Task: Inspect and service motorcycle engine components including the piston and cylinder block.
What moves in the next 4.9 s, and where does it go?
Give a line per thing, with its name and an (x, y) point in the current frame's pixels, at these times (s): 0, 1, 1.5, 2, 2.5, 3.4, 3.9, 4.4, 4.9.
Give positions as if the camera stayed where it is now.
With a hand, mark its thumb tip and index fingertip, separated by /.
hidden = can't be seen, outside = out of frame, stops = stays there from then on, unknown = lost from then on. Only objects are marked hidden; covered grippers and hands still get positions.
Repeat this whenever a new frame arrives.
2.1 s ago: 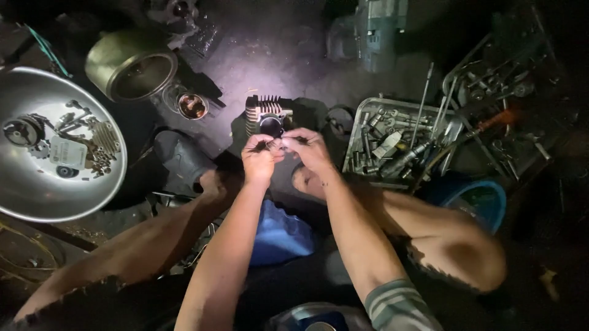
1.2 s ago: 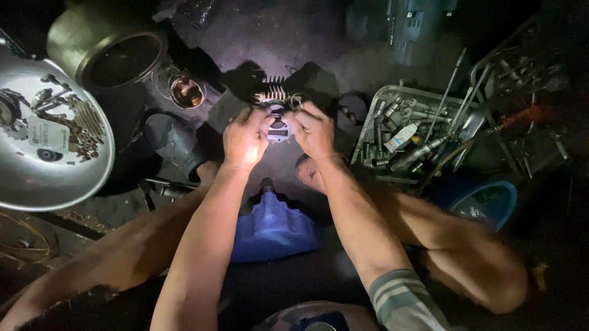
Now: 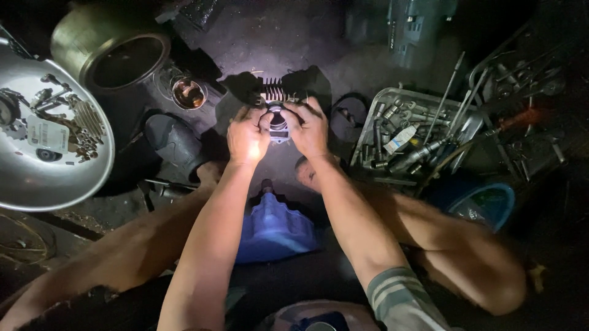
thin metal piston ring: (277, 119) (278, 117) (278, 115) (292, 122) (280, 207) (302, 238) (114, 225) (114, 215) (281, 77)
metal piston: (190, 94) (190, 94) (190, 94) (190, 94) (190, 94) (190, 94) (199, 101) (261, 84) (497, 228)
left hand: (270, 114)/(265, 110) (271, 113)/(267, 112) (270, 115)/(265, 115) (287, 136)/(288, 136) (273, 193)/(273, 200) (300, 226)/(302, 215) (111, 202)/(117, 189) (115, 195)/(121, 180) (265, 63)/(281, 71)
right hand: (282, 110)/(285, 104) (281, 109)/(286, 106) (282, 110)/(288, 109) (313, 116)/(311, 109) (279, 196)/(277, 184) (302, 239)/(306, 210) (205, 134)/(206, 81) (238, 99)/(260, 70) (588, 219)/(534, 184)

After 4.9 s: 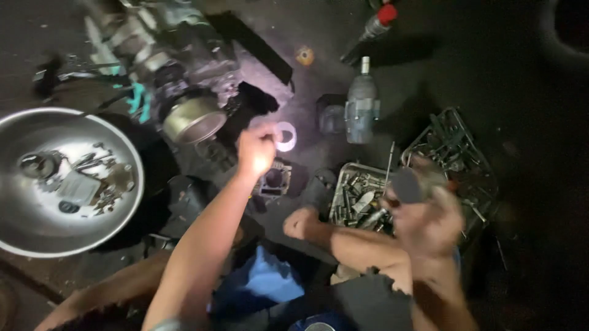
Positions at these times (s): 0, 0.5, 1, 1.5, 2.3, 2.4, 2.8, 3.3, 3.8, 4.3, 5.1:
thin metal piston ring: (283, 137) (269, 91) (274, 88) stops
metal piston: (408, 188) (426, 156) (408, 167) (379, 196) (229, 188) (229, 187) (232, 189) (230, 189) (233, 191) hidden hidden
left hand: (272, 131)/(282, 136) (264, 90)/(260, 86) (266, 146)/(266, 151) (200, 162)/(202, 164) (205, 157)/(206, 158) (205, 156)/(205, 156) (199, 152)/(199, 151) (213, 161)/(211, 160) (202, 151)/(203, 150) (210, 151)/(206, 151) (207, 147)/(202, 149)
right hand: (441, 175)/(417, 165) (450, 155)/(423, 151) (427, 168)/(400, 161) (395, 199)/(390, 199) (227, 201)/(225, 178) (227, 199)/(226, 177) (231, 201)/(230, 179) (228, 201)/(227, 179) (233, 202)/(233, 182) (229, 204)/(220, 156) (230, 207)/(228, 176)

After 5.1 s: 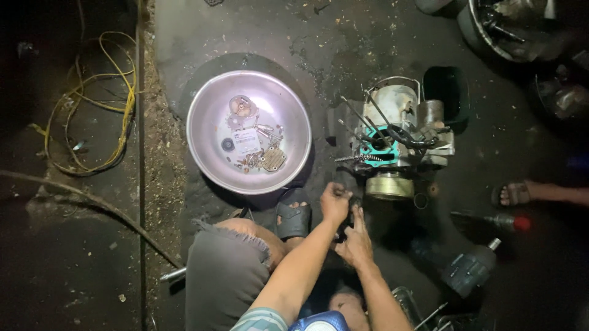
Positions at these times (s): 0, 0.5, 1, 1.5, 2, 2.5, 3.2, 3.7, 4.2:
metal piston: hidden (349, 239) (350, 264) (341, 295) hidden hidden hidden (397, 327) outside
thin metal piston ring: hidden (334, 172) (359, 240) (348, 275) (351, 279) (337, 278) (359, 311) outside outside
left hand: (349, 192)/(342, 188) (333, 180)/(322, 176) (356, 244)/(362, 235) (346, 278)/(348, 275) (354, 257)/(346, 263) (335, 248)/(329, 256) outside outside outside
right hand: (331, 245)/(344, 222) (337, 243)/(350, 229) (369, 244)/(355, 245) (347, 272)/(337, 284) (358, 283)/(348, 286) (351, 295)/(347, 294) outside outside/(408, 323) (415, 324)/(397, 326)

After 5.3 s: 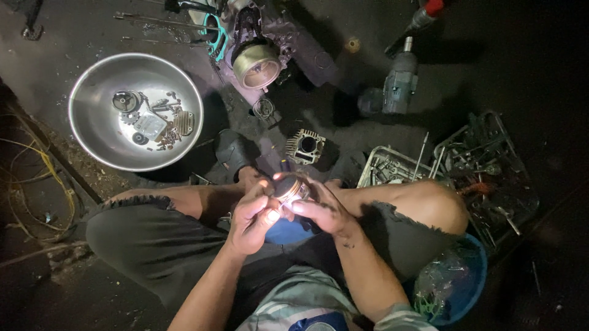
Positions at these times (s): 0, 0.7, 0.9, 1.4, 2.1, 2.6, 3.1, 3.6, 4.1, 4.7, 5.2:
metal piston: (291, 190) (291, 194) stops
right hand: (295, 210)/(278, 175) (282, 218)/(284, 174) (286, 222)/(275, 189) (287, 219)/(277, 186) (284, 223)/(277, 196) (283, 214)/(285, 176) (282, 231)/(277, 192) (277, 217)/(282, 172) (283, 215)/(283, 174) (281, 222)/(276, 183) (277, 214)/(282, 178)

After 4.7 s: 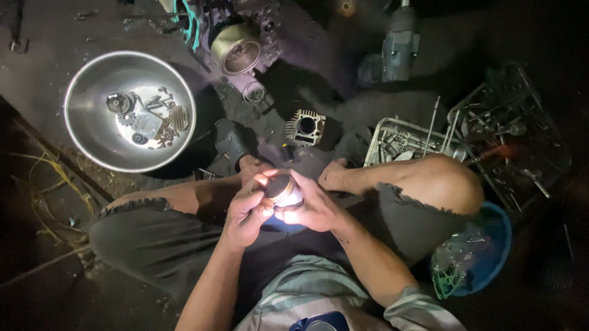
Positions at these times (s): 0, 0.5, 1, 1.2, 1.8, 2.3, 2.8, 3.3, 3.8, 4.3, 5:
left hand: (268, 206)/(270, 206) (269, 198)/(273, 197) (275, 212)/(276, 215) (265, 205)/(266, 207) (276, 204)/(275, 209) (274, 199)/(275, 202) (271, 205)/(273, 197) (277, 191)/(275, 200) (271, 199)/(273, 205) (275, 206)/(271, 212) (277, 198)/(273, 207)
right hand: (275, 214)/(266, 174) (273, 205)/(275, 167) (280, 221)/(269, 168) (268, 212)/(267, 173) (277, 218)/(271, 166) (276, 203)/(279, 163) (272, 219)/(262, 177) (281, 197)/(286, 159) (273, 207)/(269, 166) (280, 220)/(271, 163) (278, 200)/(286, 156)

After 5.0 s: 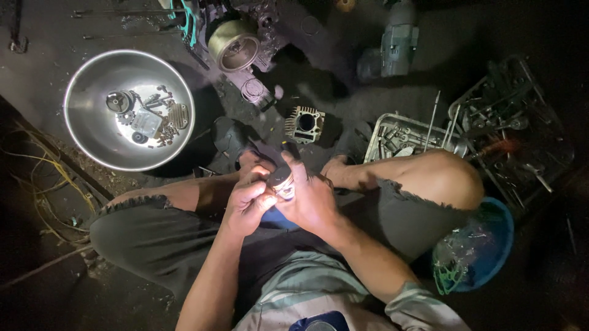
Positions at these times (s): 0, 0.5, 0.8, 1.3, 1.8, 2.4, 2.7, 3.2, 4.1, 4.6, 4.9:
metal piston: (282, 183) (284, 188) (285, 189) (289, 188) (289, 187) (290, 188) (290, 188) (287, 193) (286, 192) (282, 188) (289, 191)
right hand: (276, 197)/(284, 153) (271, 198)/(268, 164) (272, 210)/(271, 167) (279, 203)/(278, 165) (280, 201)/(284, 163) (282, 216)/(267, 168) (281, 208)/(276, 164) (280, 229)/(271, 172) (274, 221)/(269, 173) (280, 200)/(286, 164) (283, 216)/(272, 177)

